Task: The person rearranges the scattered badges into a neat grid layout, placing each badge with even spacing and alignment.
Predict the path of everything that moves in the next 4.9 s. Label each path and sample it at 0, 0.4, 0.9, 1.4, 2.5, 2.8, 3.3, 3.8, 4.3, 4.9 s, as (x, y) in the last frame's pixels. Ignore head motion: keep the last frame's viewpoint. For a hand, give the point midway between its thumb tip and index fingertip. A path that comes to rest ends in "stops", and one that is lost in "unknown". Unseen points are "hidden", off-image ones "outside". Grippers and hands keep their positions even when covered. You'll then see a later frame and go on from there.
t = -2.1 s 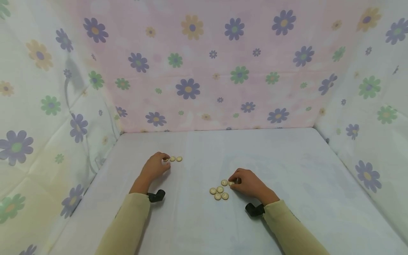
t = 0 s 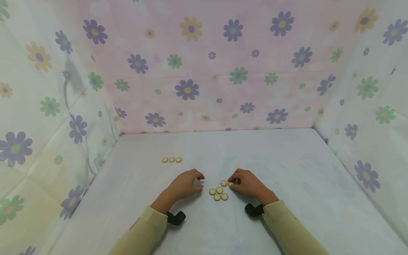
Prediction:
round cream badge: (212, 191) (212, 191) (212, 191) (213, 191) (210, 187) (206, 185) (201, 181) (197, 178) (192, 175) (187, 171)
left hand: (199, 183) (205, 187) (208, 192) (209, 193) (206, 189) (203, 186) (198, 182) (194, 179) (189, 176) (184, 172)

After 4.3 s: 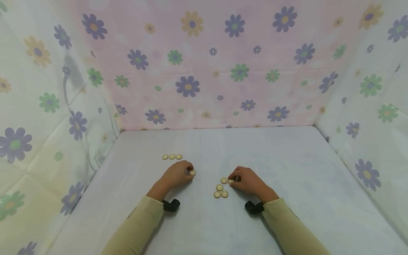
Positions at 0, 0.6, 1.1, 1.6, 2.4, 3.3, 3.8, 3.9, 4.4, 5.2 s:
round cream badge: (192, 172) (187, 168) (183, 167) (178, 165) (171, 163) (164, 162) stops
left hand: (189, 173) (184, 169) (180, 167) (175, 165) (167, 163) (160, 163) (160, 163) (160, 163) (160, 163) (168, 163)

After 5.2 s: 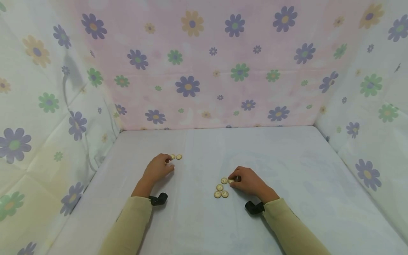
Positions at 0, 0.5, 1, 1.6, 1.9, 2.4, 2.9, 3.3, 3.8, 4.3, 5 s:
round cream badge: (217, 194) (217, 194) (217, 194) (217, 194) (217, 194) (217, 194) (217, 194) (218, 194) (217, 194) (214, 190) (204, 181)
left hand: (168, 163) (178, 164) (188, 168) (199, 172) (205, 178) (212, 187) (215, 193) (216, 195) (215, 195) (211, 191) (202, 182)

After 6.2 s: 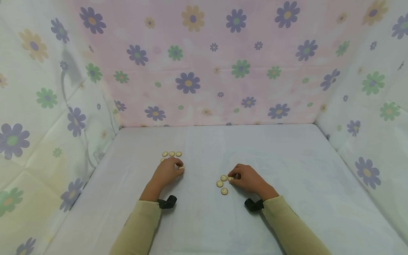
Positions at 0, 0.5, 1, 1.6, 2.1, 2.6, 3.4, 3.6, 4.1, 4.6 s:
round cream badge: (181, 168) (174, 166) (167, 166) (163, 165) stops
left hand: (179, 169) (171, 166) (165, 165) (160, 165) (159, 165) (161, 163) (174, 165) (178, 165) (190, 170) (198, 175)

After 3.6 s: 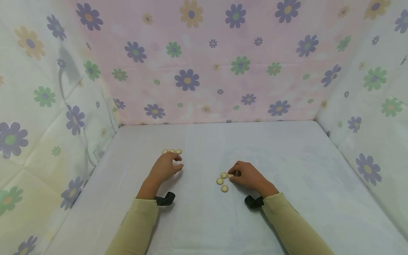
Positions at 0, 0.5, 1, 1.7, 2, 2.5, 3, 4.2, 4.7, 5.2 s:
round cream badge: (220, 181) (220, 181) (220, 181) (220, 181) (220, 181) (220, 181) (220, 181) (203, 170) (193, 164) (185, 160)
left hand: (178, 163) (190, 168) (198, 172) (212, 179) (215, 181) (216, 183) (218, 182) (200, 170) (191, 164) (182, 160)

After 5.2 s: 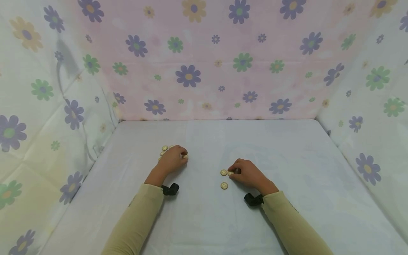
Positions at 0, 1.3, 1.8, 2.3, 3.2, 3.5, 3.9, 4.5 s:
round cream badge: (185, 157) (172, 153) stops
left hand: (183, 157) (170, 152) (169, 153) (169, 153) (181, 156) (187, 158) (195, 162) (205, 167)

